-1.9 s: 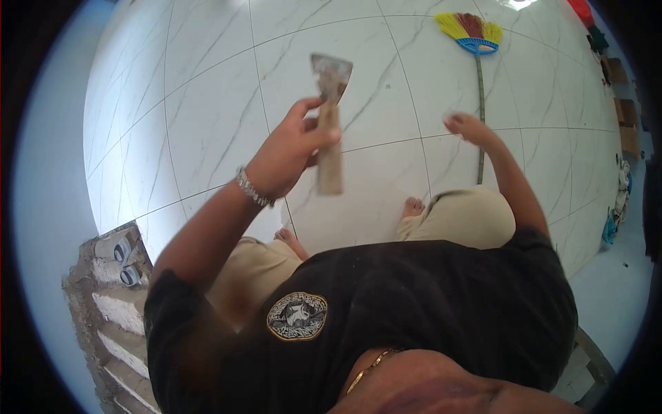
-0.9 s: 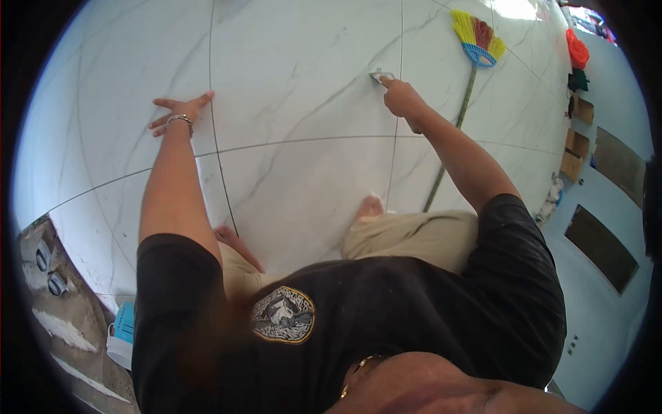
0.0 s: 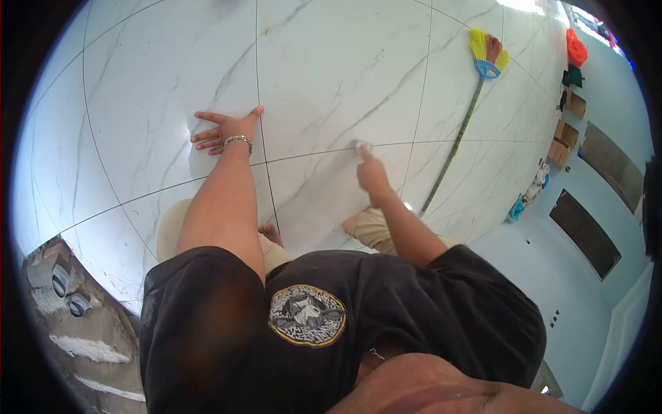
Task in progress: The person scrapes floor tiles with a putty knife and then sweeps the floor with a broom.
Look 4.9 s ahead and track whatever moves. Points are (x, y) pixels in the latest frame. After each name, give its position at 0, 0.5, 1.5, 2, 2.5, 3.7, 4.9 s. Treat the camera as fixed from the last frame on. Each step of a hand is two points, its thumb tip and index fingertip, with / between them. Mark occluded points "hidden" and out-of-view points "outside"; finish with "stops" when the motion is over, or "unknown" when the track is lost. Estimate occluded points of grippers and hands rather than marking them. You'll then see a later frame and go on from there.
putty knife with wooden handle: (368, 166) (377, 118) (386, 9) (338, 61) (297, 98) (352, 131) (297, 106)
right hand: (367, 158)/(370, 137) (375, 116)/(373, 95) (384, 13)/(381, 10) (335, 62)/(333, 44) (292, 97)/(290, 87) (350, 135)/(328, 139) (355, 98)/(373, 75)

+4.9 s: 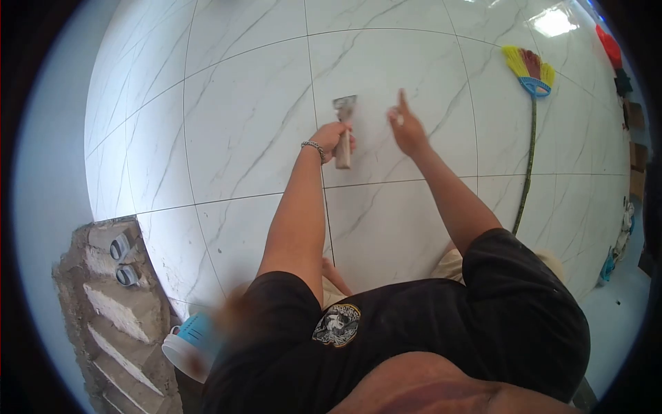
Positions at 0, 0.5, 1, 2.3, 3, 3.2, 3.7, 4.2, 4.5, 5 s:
putty knife with wooden handle: (343, 128) (299, 53) (300, 49) (308, 95) (320, 193) (317, 208) (348, 205) (337, 192) (234, 202) (182, 219)
left hand: (348, 121)/(352, 131) (304, 49)/(296, 53) (306, 48)/(293, 53) (312, 103)/(307, 109) (324, 193)/(312, 195) (323, 210)/(312, 213) (346, 218)/(339, 213) (332, 198)/(335, 194) (230, 208)/(233, 201) (192, 220)/(188, 221)
right hand: (391, 115)/(404, 94) (423, 125)/(431, 105) unknown

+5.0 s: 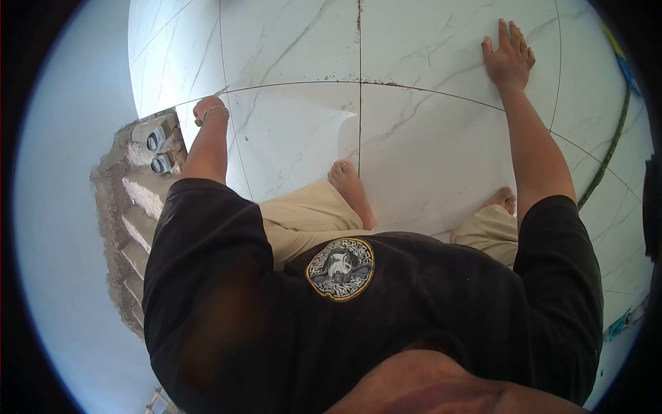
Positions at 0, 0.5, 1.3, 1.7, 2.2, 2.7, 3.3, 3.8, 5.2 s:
putty knife with wooden handle: (207, 107) (223, 99) (403, 92) (405, 83) (407, 71) (478, 116) (456, 101) (587, 159) (559, 167)
left hand: (216, 108)/(213, 109) (234, 109)/(230, 107) (392, 109)/(393, 107) (471, 127)/(463, 124) (384, 72)/(391, 78) (326, 91)/(331, 95) (336, 89)/(337, 93) (397, 49)/(391, 39) (458, 36)/outside

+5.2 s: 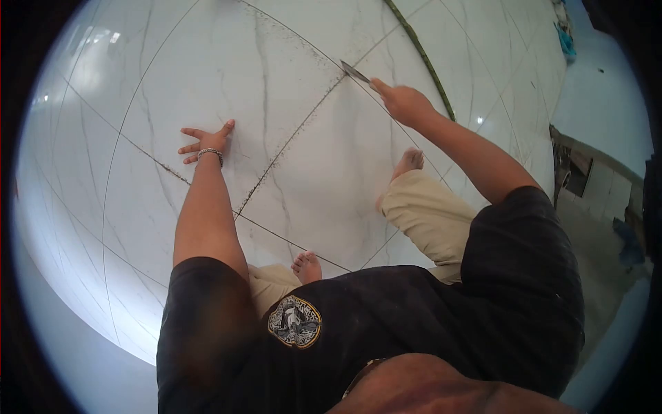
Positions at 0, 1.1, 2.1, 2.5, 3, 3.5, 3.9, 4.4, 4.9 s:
putty knife with wooden handle: (373, 86) outside (123, 9) (119, 19) (97, 54) (153, 22) (206, 25) (221, 16) outside
left hand: (234, 120)/(181, 131) (225, 122)/(175, 134) (221, 126)/(176, 136) (221, 127)/(177, 136) unknown
right hand: (386, 97)/(376, 81) outside (124, 8)/(130, 3) (126, 17)/(132, 11) (103, 48)/(106, 45) (159, 9)/(152, 18) (212, 14)/(208, 16) (226, 13)/(234, 10) outside

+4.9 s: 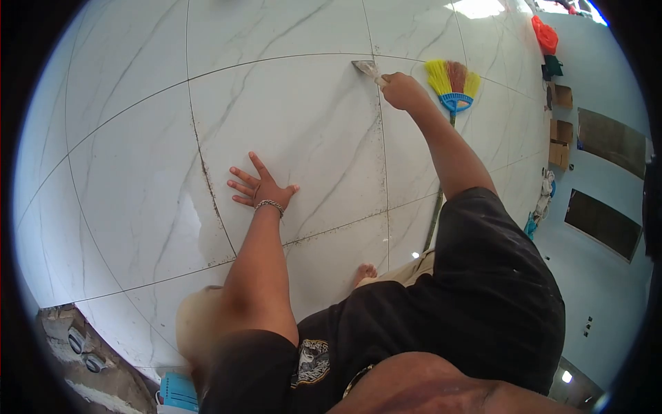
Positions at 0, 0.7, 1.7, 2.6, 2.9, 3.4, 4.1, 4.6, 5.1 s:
putty knife with wooden handle: (378, 79) (403, 109) (402, 114) (412, 170) (411, 198) (407, 189) outside outside (172, 91)
right hand: (385, 91)/(384, 88) (410, 125)/(409, 116) (402, 129)/(407, 126) (425, 193)/(420, 171) (425, 212)/(416, 189) (411, 212)/(418, 185) outside outside (178, 114)/(182, 98)

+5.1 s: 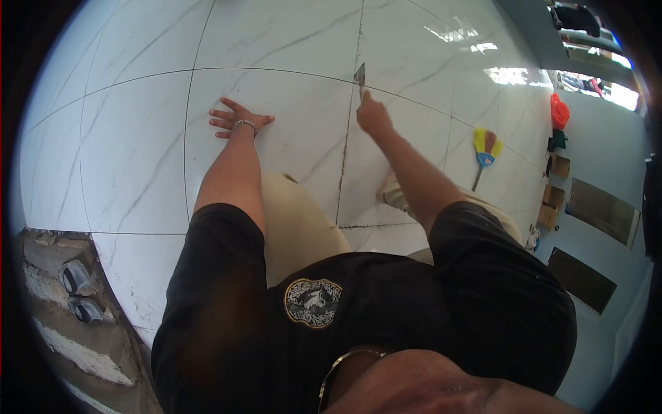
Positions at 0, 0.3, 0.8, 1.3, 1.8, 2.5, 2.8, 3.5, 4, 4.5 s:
putty knife with wooden handle: (362, 89) (351, 176) (330, 57) (281, 45) (296, 46) (303, 68) (275, 49) (288, 125) (304, 138) (227, 136)
right hand: (363, 108)/(365, 98) (355, 199)/(358, 185) (340, 72)/(342, 62) (289, 40)/(291, 40) (306, 48)/(299, 39) (312, 67)/(307, 63) (286, 54)/(281, 47) (284, 123)/(289, 116) (305, 140)/(306, 128) (241, 141)/(233, 132)

